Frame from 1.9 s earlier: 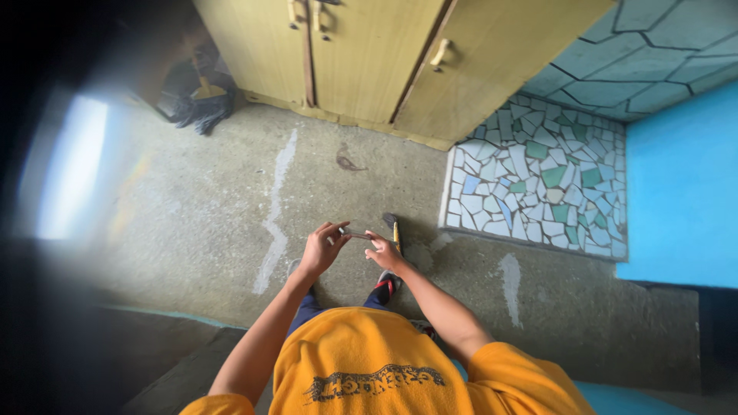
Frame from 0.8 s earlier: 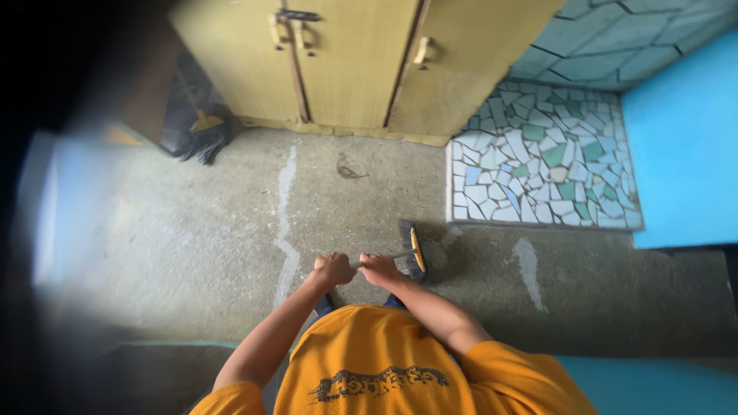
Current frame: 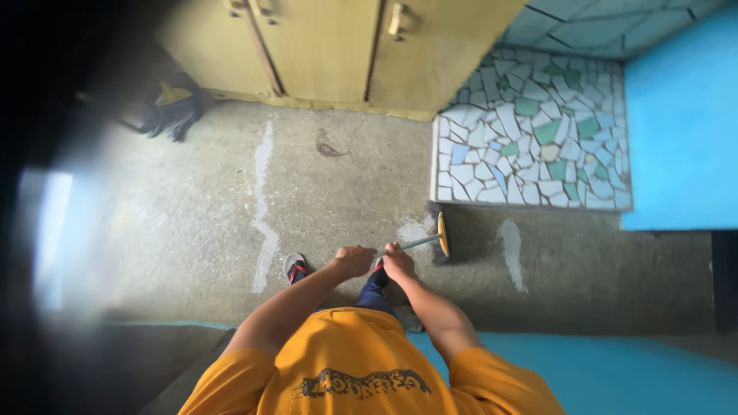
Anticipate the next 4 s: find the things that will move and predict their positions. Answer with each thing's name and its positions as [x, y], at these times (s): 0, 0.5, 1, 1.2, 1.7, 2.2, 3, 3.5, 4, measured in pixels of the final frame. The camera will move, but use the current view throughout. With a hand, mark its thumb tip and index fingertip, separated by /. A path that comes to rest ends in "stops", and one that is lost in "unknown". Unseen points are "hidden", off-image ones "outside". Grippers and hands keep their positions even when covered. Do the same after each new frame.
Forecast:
yellow broom with grey handle and dark bristles: [439, 236] [324, 216] [372, 238] [427, 255] [413, 234] [352, 236] [161, 216] [339, 267] [323, 279]
left hand: [369, 261]/[374, 256] [262, 254]/[267, 251] [291, 253]/[298, 247] [310, 253]/[316, 249] [339, 268]/[345, 255] [281, 244]/[283, 243] [117, 237]/[103, 236] [257, 270]/[262, 270] [238, 270]/[247, 261]
right hand: [382, 249]/[386, 247] [278, 247]/[282, 238] [301, 255]/[309, 255] [323, 252]/[338, 257] [353, 254]/[359, 243] [297, 239]/[303, 230] [145, 237]/[144, 228] [282, 268]/[290, 260] [269, 267]/[278, 260]

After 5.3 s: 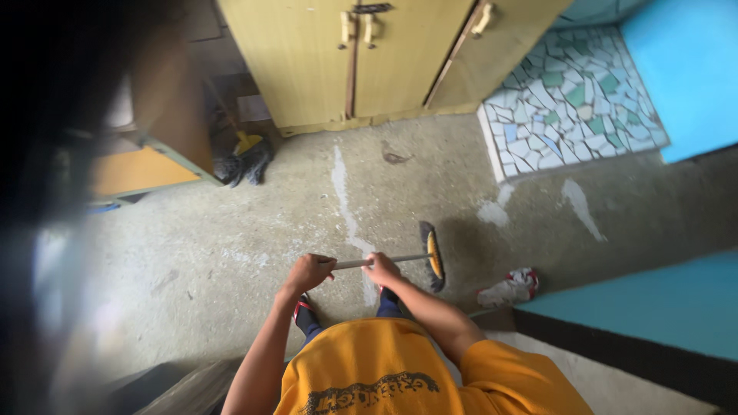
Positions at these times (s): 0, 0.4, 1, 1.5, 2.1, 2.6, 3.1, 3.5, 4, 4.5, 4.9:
yellow broom with grey handle and dark bristles: [430, 255] [421, 261] [411, 261] [417, 257] [418, 263] [419, 255] [418, 257] [421, 252] [482, 210] [383, 228] [318, 238]
left hand: [331, 262]/[334, 261] [339, 270]/[339, 270] [319, 284]/[320, 279] [325, 283]/[326, 281] [325, 286]/[327, 284] [327, 280]/[324, 286] [337, 259]/[336, 258] [366, 240]/[363, 240] [397, 246]/[398, 239] [309, 253]/[313, 251] [275, 244]/[281, 254]
right hand: [360, 266]/[365, 261] [494, 194]/[457, 186] [512, 371]/[466, 321] [487, 364]/[443, 305] [483, 330]/[448, 263] [459, 360]/[432, 293] [463, 248]/[460, 175] [379, 266]/[383, 244] [424, 233]/[429, 223] [333, 249]/[334, 237] [295, 265]/[295, 257]

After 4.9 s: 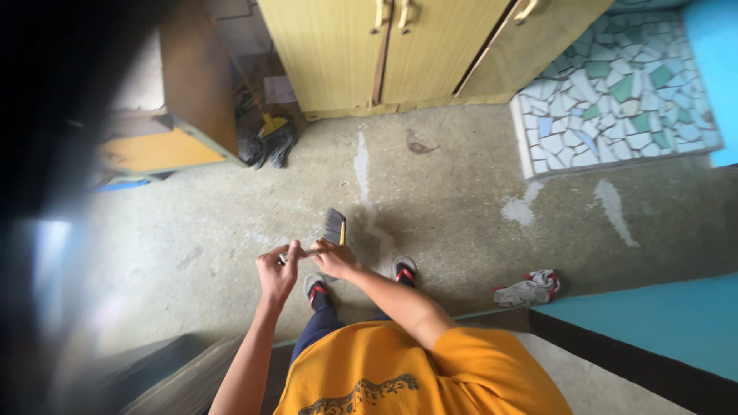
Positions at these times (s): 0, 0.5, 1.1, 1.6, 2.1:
yellow broom with grey handle and dark bristles: [338, 234] [461, 227] [417, 224] [325, 240] [382, 233]
left hand: [296, 241]/[301, 251] [394, 229]/[393, 230] [332, 239]/[338, 238] [249, 251]/[252, 249] [299, 230]/[306, 229]
right hand: [313, 256]/[314, 249] [412, 231]/[419, 226] [363, 244]/[373, 225] [276, 252]/[284, 246] [333, 238]/[339, 230]

